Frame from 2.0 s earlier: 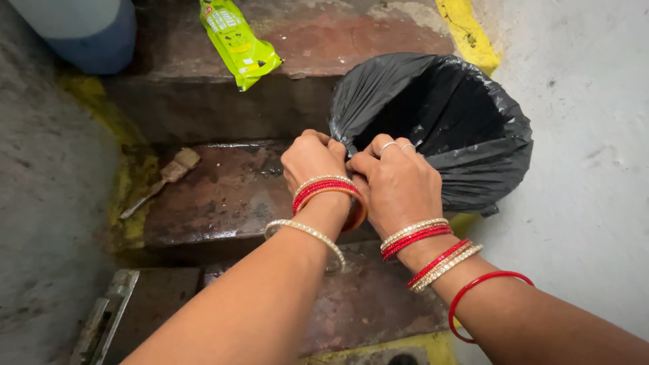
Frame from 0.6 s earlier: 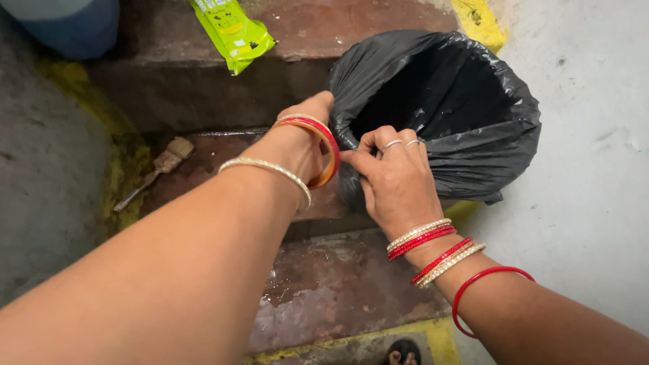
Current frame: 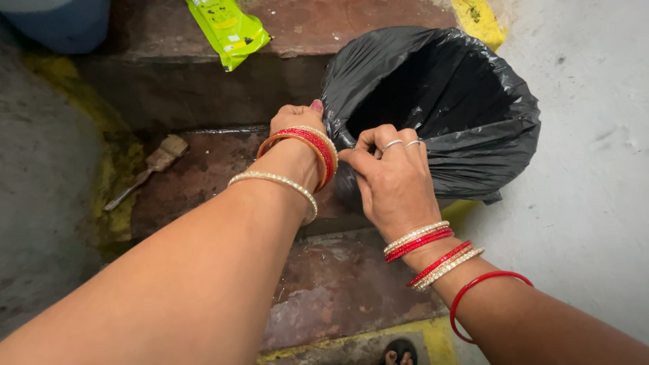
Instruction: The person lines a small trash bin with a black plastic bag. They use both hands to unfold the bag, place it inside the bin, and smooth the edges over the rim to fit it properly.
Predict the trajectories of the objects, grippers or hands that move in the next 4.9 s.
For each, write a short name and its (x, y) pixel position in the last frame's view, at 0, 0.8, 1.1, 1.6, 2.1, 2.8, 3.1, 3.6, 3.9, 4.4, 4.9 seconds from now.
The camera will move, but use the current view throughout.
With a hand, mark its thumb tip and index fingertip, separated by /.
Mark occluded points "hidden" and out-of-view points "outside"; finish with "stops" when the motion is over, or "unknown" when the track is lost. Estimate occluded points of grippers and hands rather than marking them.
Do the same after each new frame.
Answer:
black plastic trash bag: (432, 114) (433, 111) (437, 113) (437, 107) (439, 113) (454, 126) (444, 106) (435, 83) (428, 93) (423, 105) (412, 98)
left hand: (319, 103)/(316, 120) (321, 116)/(321, 116) (316, 119)/(309, 122) (371, 135)/(355, 148) (360, 162)/(355, 156) (296, 150)/(291, 145) (316, 61)/(305, 46) (352, 64)/(330, 30) (325, 59)/(297, 62) (331, 59)/(327, 39) (337, 27)/(333, 32)
right hand: (357, 171)/(343, 158) (361, 172)/(341, 155) (359, 166)/(345, 142) (393, 180)/(400, 142) (404, 186)/(404, 186) (415, 181)/(402, 163) (414, 121)/(400, 94) (368, 63)/(357, 28) (349, 51)/(348, 12) (346, 27)/(349, 2) outside

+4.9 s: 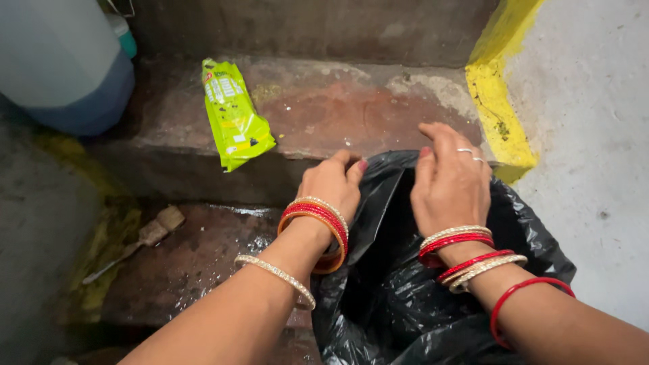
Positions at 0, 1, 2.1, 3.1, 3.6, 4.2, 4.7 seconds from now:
black plastic trash bag: (436, 259) (440, 265) (445, 304) (474, 335) (474, 342) (468, 332) (470, 327)
left hand: (360, 163)/(356, 159) (328, 147)/(316, 164) (366, 271)/(339, 217) outside outside/(395, 360) outside outside
right hand: (427, 153)/(426, 129) (378, 185)/(377, 154) (438, 312)/(454, 272) outside outside outside outside

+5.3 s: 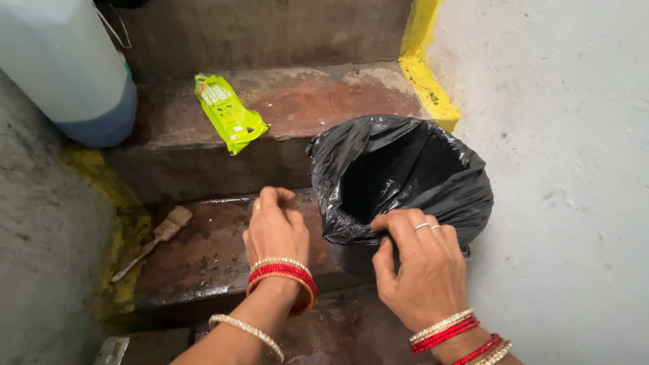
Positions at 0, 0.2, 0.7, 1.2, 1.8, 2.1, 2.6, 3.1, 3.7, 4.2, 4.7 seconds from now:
black plastic trash bag: (401, 180) (396, 182) (395, 179) (381, 173) (386, 178) (378, 175) (381, 181) (384, 179) (383, 170) (384, 179) (384, 188)
left hand: (287, 209)/(284, 199) (290, 181)/(286, 175) (292, 164)/(289, 161) (310, 157)/(292, 154) (297, 156)/(293, 161) (312, 113)/(306, 118) (346, 137)/(324, 124) (333, 129)/(317, 146) (332, 125)/(327, 118) (338, 140)/(323, 127) (344, 150)/(309, 131)
right hand: (385, 242)/(381, 228) (391, 222)/(383, 213) (357, 171)/(349, 165) (333, 144)/(325, 135) (344, 131)/(335, 124) (362, 124)/(362, 107) (361, 134)/(370, 117) (360, 125)/(371, 119) (357, 122)/(357, 118) (340, 128)/(343, 122) (349, 126)/(359, 115)

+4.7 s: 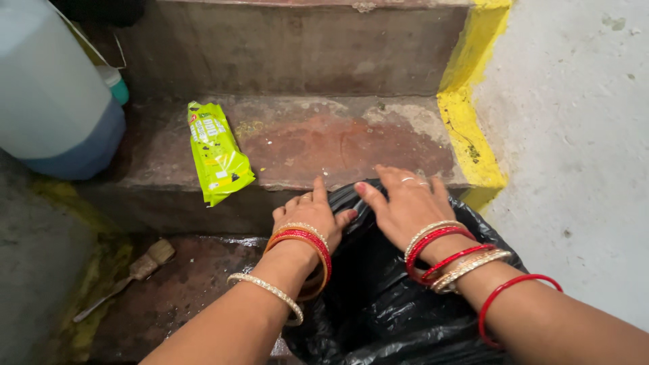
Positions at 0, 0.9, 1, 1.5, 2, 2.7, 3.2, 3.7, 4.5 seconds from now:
black plastic trash bag: (401, 276) (408, 324) (407, 326) (417, 330) (425, 343) (422, 353) outside (415, 326) (410, 313)
left hand: (355, 213)/(315, 178) outside outside outside outside outside outside (296, 335)/(297, 310) (320, 246)/(297, 243)
right hand: (364, 188)/(381, 167) outside/(424, 331) outside/(420, 361) outside outside outside outside outside (364, 287)/(361, 265)

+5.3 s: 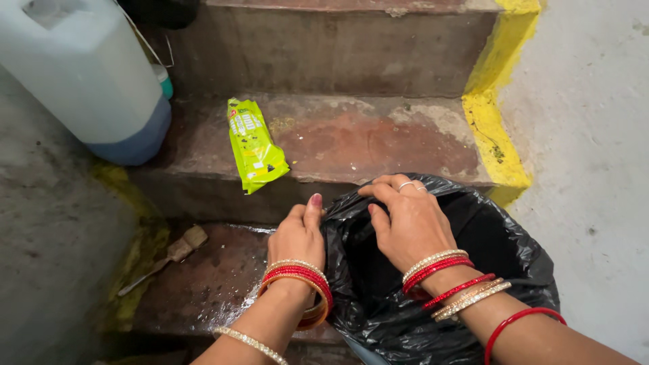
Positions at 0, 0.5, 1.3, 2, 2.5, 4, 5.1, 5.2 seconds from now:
black plastic trash bag: (431, 272) (437, 264) (442, 258) (439, 260) (437, 265) (439, 290) (461, 342) (462, 342)
left hand: (315, 196)/(317, 216) (305, 210)/(302, 216) (338, 208)/(337, 192) (343, 213)/(338, 191) (352, 205)/(332, 183) (380, 224)/(361, 190) outside outside
right hand: (373, 208)/(365, 194) (366, 215)/(351, 193) (376, 211)/(347, 188) (397, 203)/(392, 169) (406, 201)/(405, 162) (457, 246)/(489, 208) outside outside

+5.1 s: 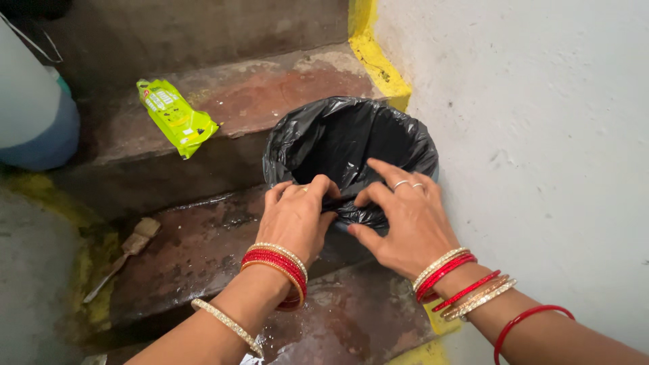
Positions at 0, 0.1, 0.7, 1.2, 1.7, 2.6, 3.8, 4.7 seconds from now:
black plastic trash bag: (351, 162) (352, 163) (353, 166) (350, 168) (357, 169) (355, 164) (337, 165) (343, 167)
left hand: (332, 215)/(330, 197) (331, 218)/(334, 204) (327, 222)/(339, 216) (324, 231)/(331, 230) (335, 171)/(315, 146) (325, 138)/(301, 114) (270, 115)/(265, 120) (276, 123)/(267, 129)
right hand: (354, 230)/(366, 206) (357, 237)/(362, 213) (371, 244)/(371, 233) (357, 252)/(376, 231) (396, 185)/(413, 155) (379, 142)/(411, 115) (333, 104)/(336, 94) (378, 102)/(393, 95)

